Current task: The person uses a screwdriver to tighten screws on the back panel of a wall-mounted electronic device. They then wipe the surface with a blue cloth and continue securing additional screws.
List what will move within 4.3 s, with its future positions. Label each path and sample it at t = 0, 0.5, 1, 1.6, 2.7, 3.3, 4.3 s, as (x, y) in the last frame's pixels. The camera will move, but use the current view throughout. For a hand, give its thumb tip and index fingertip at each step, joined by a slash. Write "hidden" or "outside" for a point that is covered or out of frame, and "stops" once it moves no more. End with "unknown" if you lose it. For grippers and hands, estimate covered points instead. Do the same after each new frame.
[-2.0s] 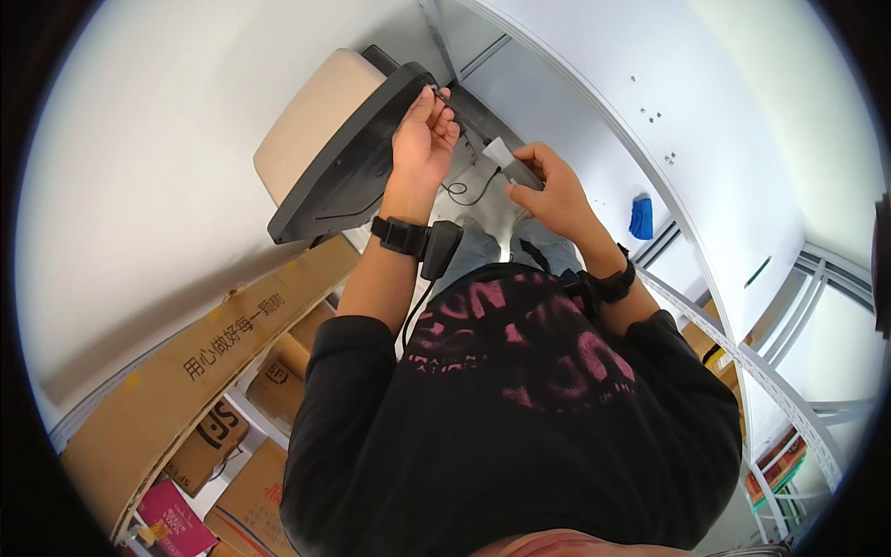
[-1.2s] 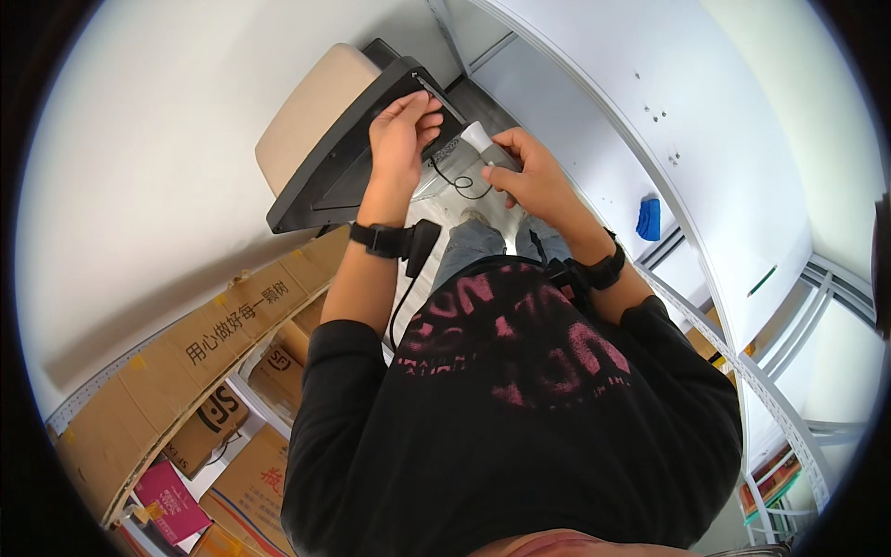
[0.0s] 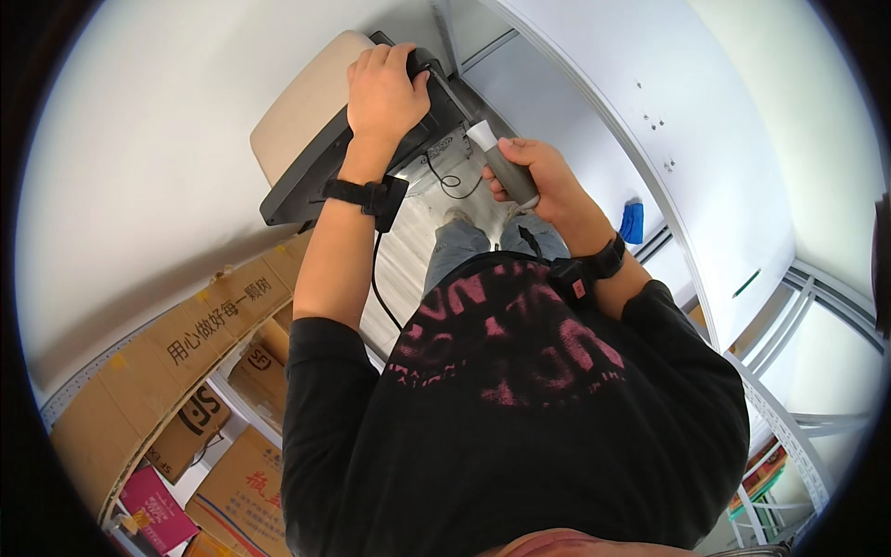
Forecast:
left hand: (422, 71)/(414, 48) (424, 74)/(416, 48) (436, 93)/(426, 76) (470, 110)/(486, 117) (473, 110)/(491, 109) stops
right hand: (497, 144)/(492, 154) (493, 146)/(491, 146) (495, 136)/(489, 143) (485, 175)/(510, 146) (515, 138)/(509, 146) (495, 156)/(515, 141) (502, 148)/(498, 158)

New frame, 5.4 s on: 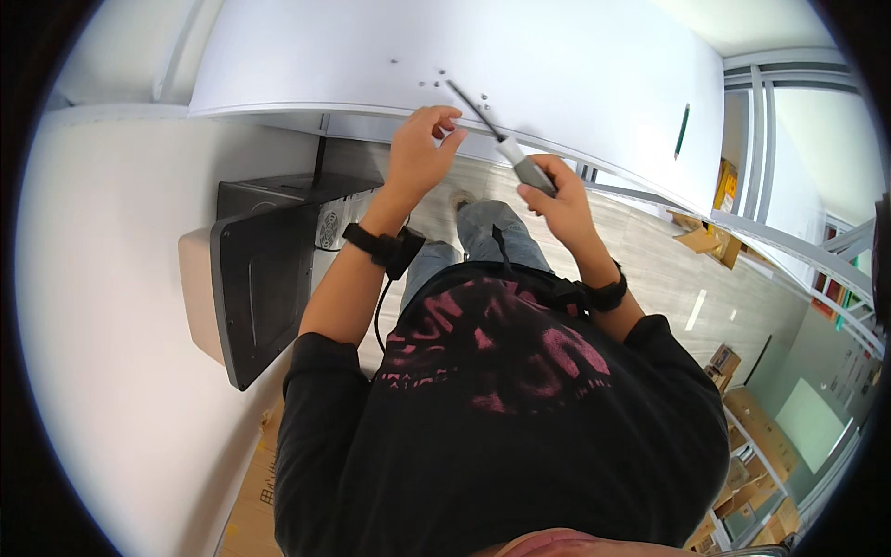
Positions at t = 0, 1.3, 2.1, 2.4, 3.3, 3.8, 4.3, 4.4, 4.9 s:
gray and white screwdriver: (510, 149) (441, 158) (306, 334) (312, 359) (297, 386) (294, 376) (296, 373) (298, 373) (301, 378)
small metal screw: hidden (338, 142) (263, 346) (260, 358) (247, 356) (242, 375) hidden hidden hidden
left hand: (462, 133)/(457, 117) (328, 144)/(340, 142) (261, 350)/(264, 343) (259, 364)/(261, 356) (249, 359)/(252, 355) (259, 366)/(266, 356) (251, 357)/(231, 355) stops
right hand: (520, 190)/(523, 167) (477, 185)/(467, 159) (335, 338)/(319, 321) (339, 372)/(326, 354) (318, 402)/(317, 382) (316, 398)/(314, 374) (319, 384)/(316, 368) (320, 384)/(319, 369) (313, 390)/(316, 373)

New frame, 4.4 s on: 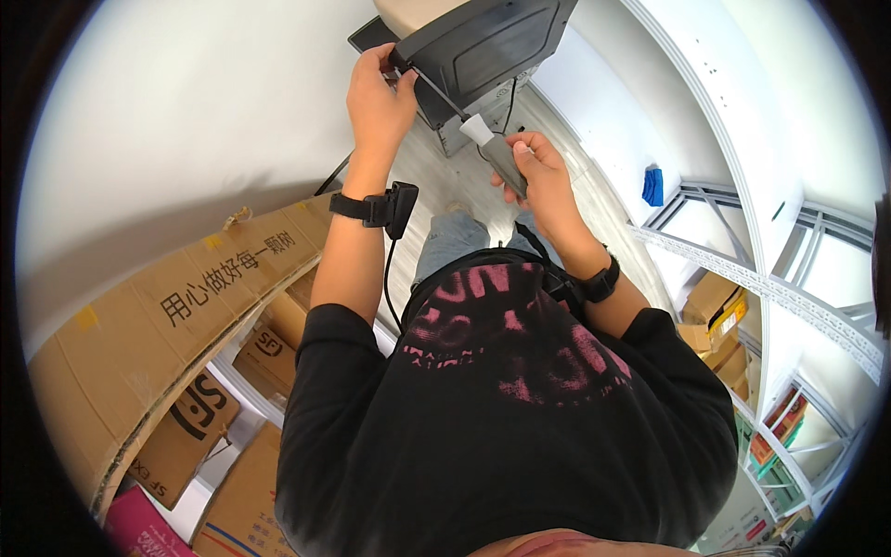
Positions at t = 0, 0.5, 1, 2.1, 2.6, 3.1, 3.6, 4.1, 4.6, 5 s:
left hand: (412, 73)/(394, 49) (413, 75)/(395, 54) (417, 79)/(398, 57) (418, 82)/(401, 59) (418, 82)/(400, 55) (425, 80)/(411, 45) (416, 73)/(414, 53) stops
right hand: (503, 158)/(506, 146) (494, 155)/(499, 147) (494, 152)/(498, 144) (483, 158)/(487, 148) (482, 151)/(480, 141) (496, 123)/(491, 121) (482, 156)/(498, 131) (488, 152)/(499, 136) (494, 151)/(510, 137) (494, 163)/(510, 148)

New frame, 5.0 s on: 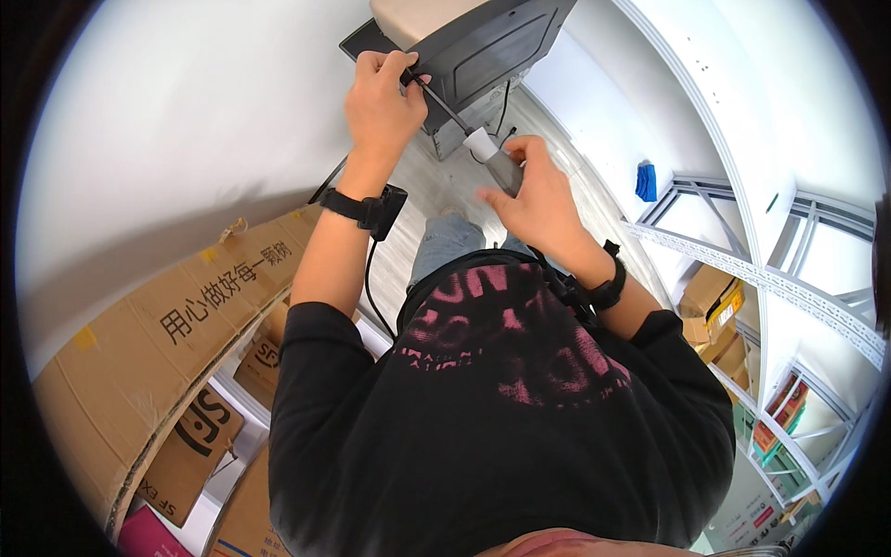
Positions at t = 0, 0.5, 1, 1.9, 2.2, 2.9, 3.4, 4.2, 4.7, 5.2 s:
gray and white screwdriver: (479, 143) (479, 141) (478, 139) (480, 138) (475, 140) (475, 140) (618, 154) (709, 190) (698, 157) (633, 112)
small metal screw: hidden hidden hidden hidden hidden hidden hidden hidden (691, 88) (585, 47)
left hand: (412, 79)/(412, 60) (412, 78)/(412, 59) (414, 76)/(412, 58) (409, 75)/(410, 58) (412, 77)/(411, 58) (411, 81)/(410, 60) (533, 59)/(540, 43) (704, 103)/(705, 97) (691, 75)/(692, 83) (576, 37)/(585, 47)
right hand: (495, 169)/(510, 153) (500, 163)/(508, 148) (491, 167)/(498, 156) (486, 161)/(496, 139) (485, 155)/(491, 142) (489, 153)/(487, 156) (621, 169)/(618, 166) (709, 201)/(706, 195) (703, 170)/(697, 158) (648, 127)/(637, 112)

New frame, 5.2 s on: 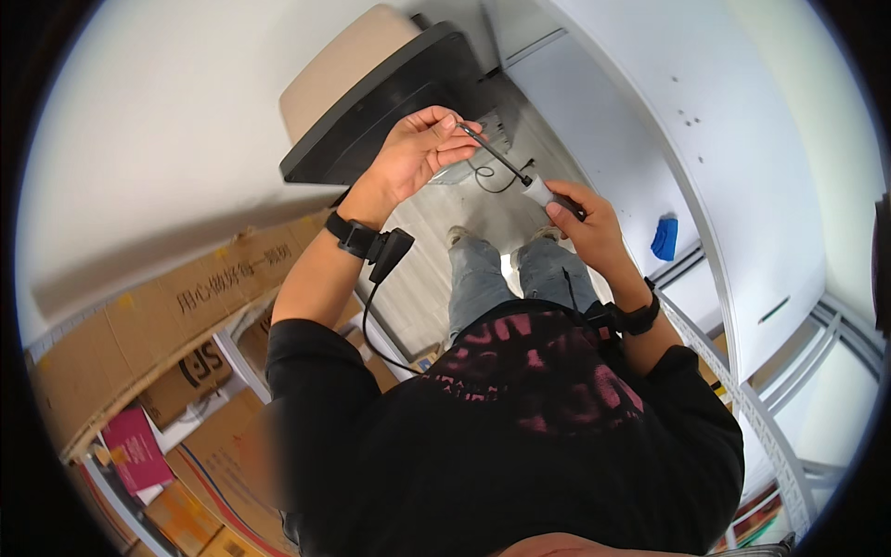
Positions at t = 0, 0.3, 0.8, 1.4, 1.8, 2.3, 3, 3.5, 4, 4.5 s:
gray and white screwdriver: (537, 191) (484, 200) (527, 196) (524, 148) (520, 135) (515, 132) stops
small metal screw: (459, 124) (400, 164) (468, 139) (481, 93) (475, 84) (472, 81) hidden hidden hidden hidden
left hand: (449, 114)/(459, 124) (390, 158)/(401, 163) (461, 135)/(469, 141) (475, 91)/(484, 91) (469, 84)/(478, 85) (466, 84)/(476, 84) (483, 92)/(493, 96) (493, 96)/(499, 102) stops
right hand: (551, 209)/(548, 189) (503, 217)/(499, 195) (536, 219)/(547, 201) (531, 172)/(542, 159) (526, 163)/(537, 154) (522, 160)/(533, 144) (531, 148)/(537, 144) (533, 150)/(534, 151) (540, 145)/(535, 158) (533, 151)/(534, 162)

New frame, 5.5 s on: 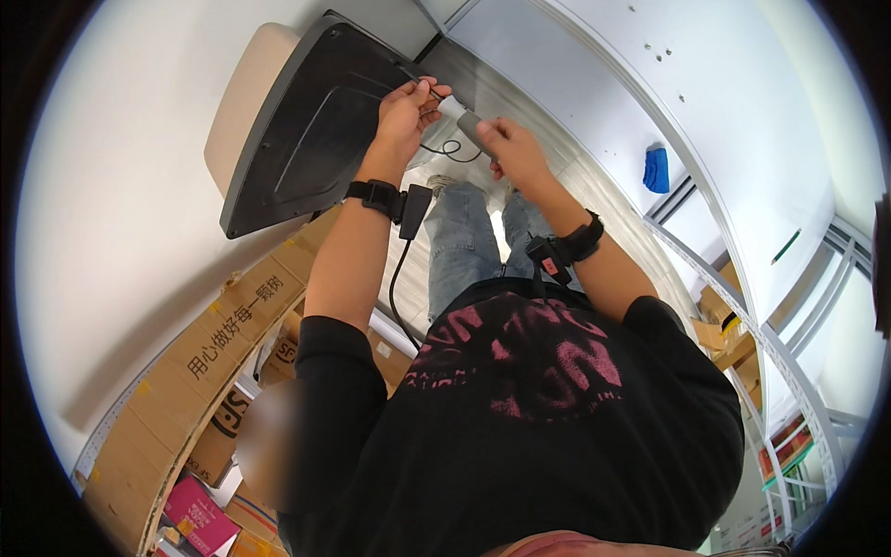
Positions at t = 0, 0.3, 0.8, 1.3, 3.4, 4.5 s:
gray and white screwdriver: (451, 107) (454, 109) (462, 117) (577, 136) (390, 237) (361, 234)
small metal screw: hidden hidden hidden hidden (335, 223) (319, 191)
left hand: (425, 78)/(434, 82) (428, 80)/(434, 83) (428, 85)/(425, 75) (547, 80)/(550, 74) (327, 223)/(335, 220) (316, 194)/(321, 191)
right hand: (482, 125)/(484, 128) (490, 119)/(475, 137) (502, 129)/(486, 155) (583, 171)/(583, 159) (411, 254)/(413, 230) (372, 263)/(389, 245)

